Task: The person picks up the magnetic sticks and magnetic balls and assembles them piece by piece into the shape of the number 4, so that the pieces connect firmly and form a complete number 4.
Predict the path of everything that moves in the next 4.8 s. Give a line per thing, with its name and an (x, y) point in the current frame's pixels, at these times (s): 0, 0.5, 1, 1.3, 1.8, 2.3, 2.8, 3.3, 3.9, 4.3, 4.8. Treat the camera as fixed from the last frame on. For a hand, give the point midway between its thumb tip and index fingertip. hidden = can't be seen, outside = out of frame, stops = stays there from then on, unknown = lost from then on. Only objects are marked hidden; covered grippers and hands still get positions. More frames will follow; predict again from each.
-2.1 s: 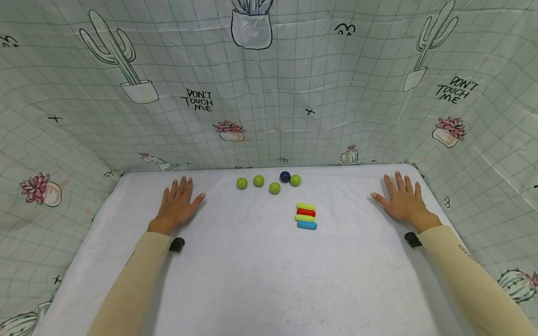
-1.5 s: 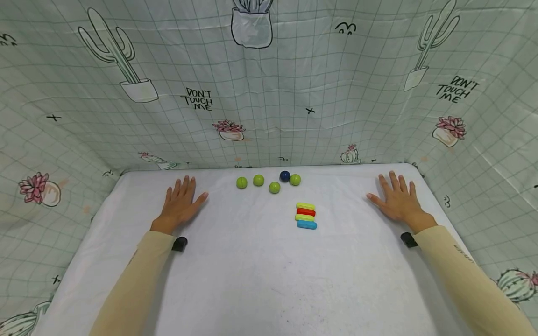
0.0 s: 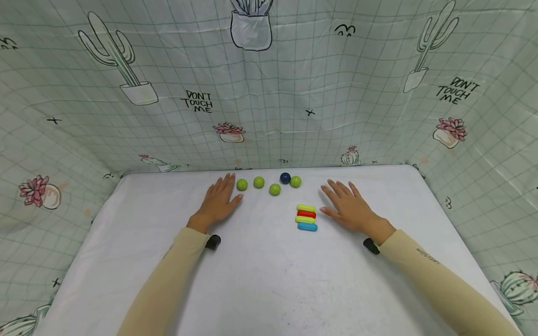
green magnetic ball: (242, 185) (242, 185) (244, 186) (243, 191) (245, 196) (253, 206) (258, 213) (259, 214) (254, 214) (251, 214) (248, 214)
yellow magnetic stick: (306, 207) (306, 207) (306, 207) (304, 207) (303, 205) (289, 207) (278, 211) (273, 213) (269, 215) (266, 214) (263, 213)
left hand: (241, 184) (248, 183) (250, 186) (249, 189) (251, 195) (259, 204) (263, 211) (265, 213) (260, 214) (258, 214) (254, 214)
right hand: (323, 198) (312, 202) (309, 205) (309, 206) (308, 205) (294, 207) (283, 211) (280, 212) (278, 199) (276, 191) (277, 197)

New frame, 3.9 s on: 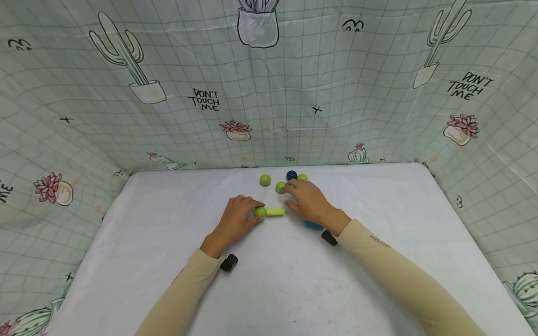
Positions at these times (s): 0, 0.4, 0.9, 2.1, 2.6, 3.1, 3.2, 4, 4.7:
green magnetic ball: (261, 212) (258, 212) (255, 212) (254, 212) (253, 211) (250, 207) (249, 207) (253, 202) (257, 198)
green magnetic ball: (281, 188) (280, 188) (282, 195) (283, 209) (281, 212) (275, 218) (274, 219) (259, 228) (261, 228)
yellow magnetic stick: (275, 213) (273, 212) (269, 211) (268, 211) (266, 212) (263, 212) (262, 213) (255, 214) (258, 210)
left hand: (266, 212) (264, 212) (261, 212) (259, 212) (258, 210) (255, 207) (254, 207) (255, 201) (262, 223)
right hand: (284, 197) (283, 189) (283, 195) (283, 209) (281, 212) (276, 218) (275, 218) (265, 226) (292, 207)

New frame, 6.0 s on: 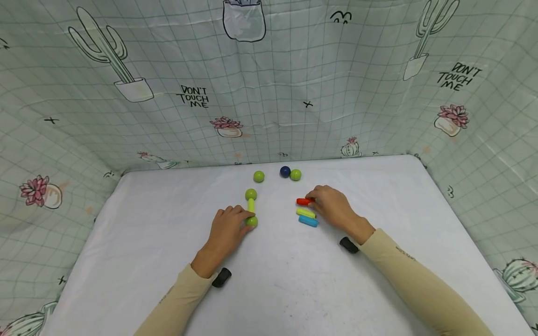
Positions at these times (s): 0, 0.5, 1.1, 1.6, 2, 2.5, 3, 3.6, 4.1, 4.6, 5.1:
green magnetic ball: (296, 175) (296, 175) (296, 175) (296, 175) (296, 175) (295, 175) (296, 179) (299, 186) (289, 207) (283, 218) (283, 220)
red magnetic stick: (304, 202) (281, 215) (267, 219) stops
right hand: (309, 202) (287, 215) (272, 219) (272, 216) (289, 188) (296, 176) (297, 177) (299, 186) (289, 206) (284, 217) (283, 220)

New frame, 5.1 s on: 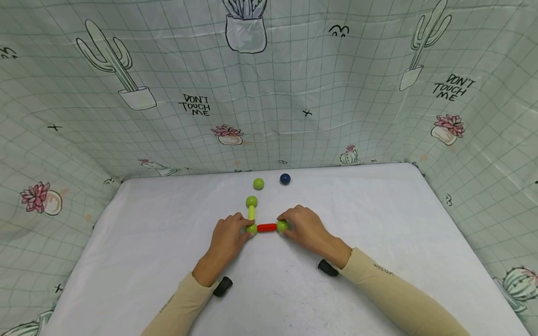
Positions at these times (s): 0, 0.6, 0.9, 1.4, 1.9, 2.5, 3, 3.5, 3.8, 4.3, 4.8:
yellow magnetic stick: (304, 219) (304, 219) (304, 219) (304, 219) (302, 218) (299, 218) (292, 210) (282, 205) (281, 206) (282, 210) (282, 212)
right hand: (282, 226) (283, 228) (288, 223) (307, 215) (307, 217) (304, 216) (295, 211) (282, 205) (283, 205) (282, 208) (281, 209)

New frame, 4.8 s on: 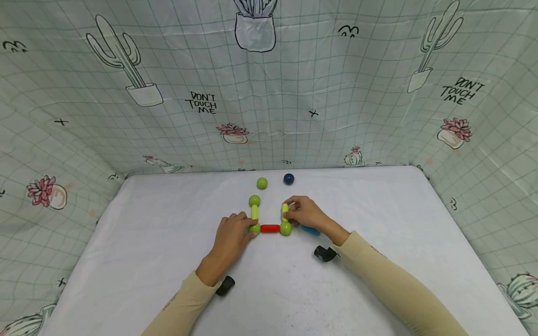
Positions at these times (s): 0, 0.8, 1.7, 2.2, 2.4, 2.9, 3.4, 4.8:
dark blue magnetic ball: (289, 178) (289, 178) (289, 178) (289, 178) (289, 178) (289, 178) (288, 179) (286, 198)
left hand: (259, 229) (260, 228) (259, 228) (260, 228) (265, 227) (286, 228) (289, 227) (290, 228)
right hand: (285, 209) (285, 209) (287, 209) (290, 207) (293, 201) (298, 182) (295, 175) (287, 195)

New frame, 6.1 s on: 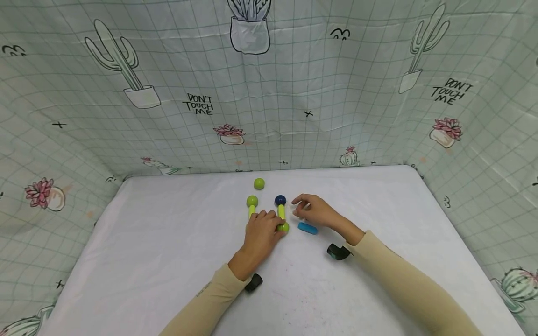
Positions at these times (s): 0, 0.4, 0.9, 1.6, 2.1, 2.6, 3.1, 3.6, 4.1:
light blue magnetic stick: (308, 228) (305, 227) (302, 229) (292, 243) (288, 243) stops
right hand: (294, 207) (303, 225) (303, 228) (292, 237) (290, 237) (289, 237) (288, 238) (295, 222) (287, 194)

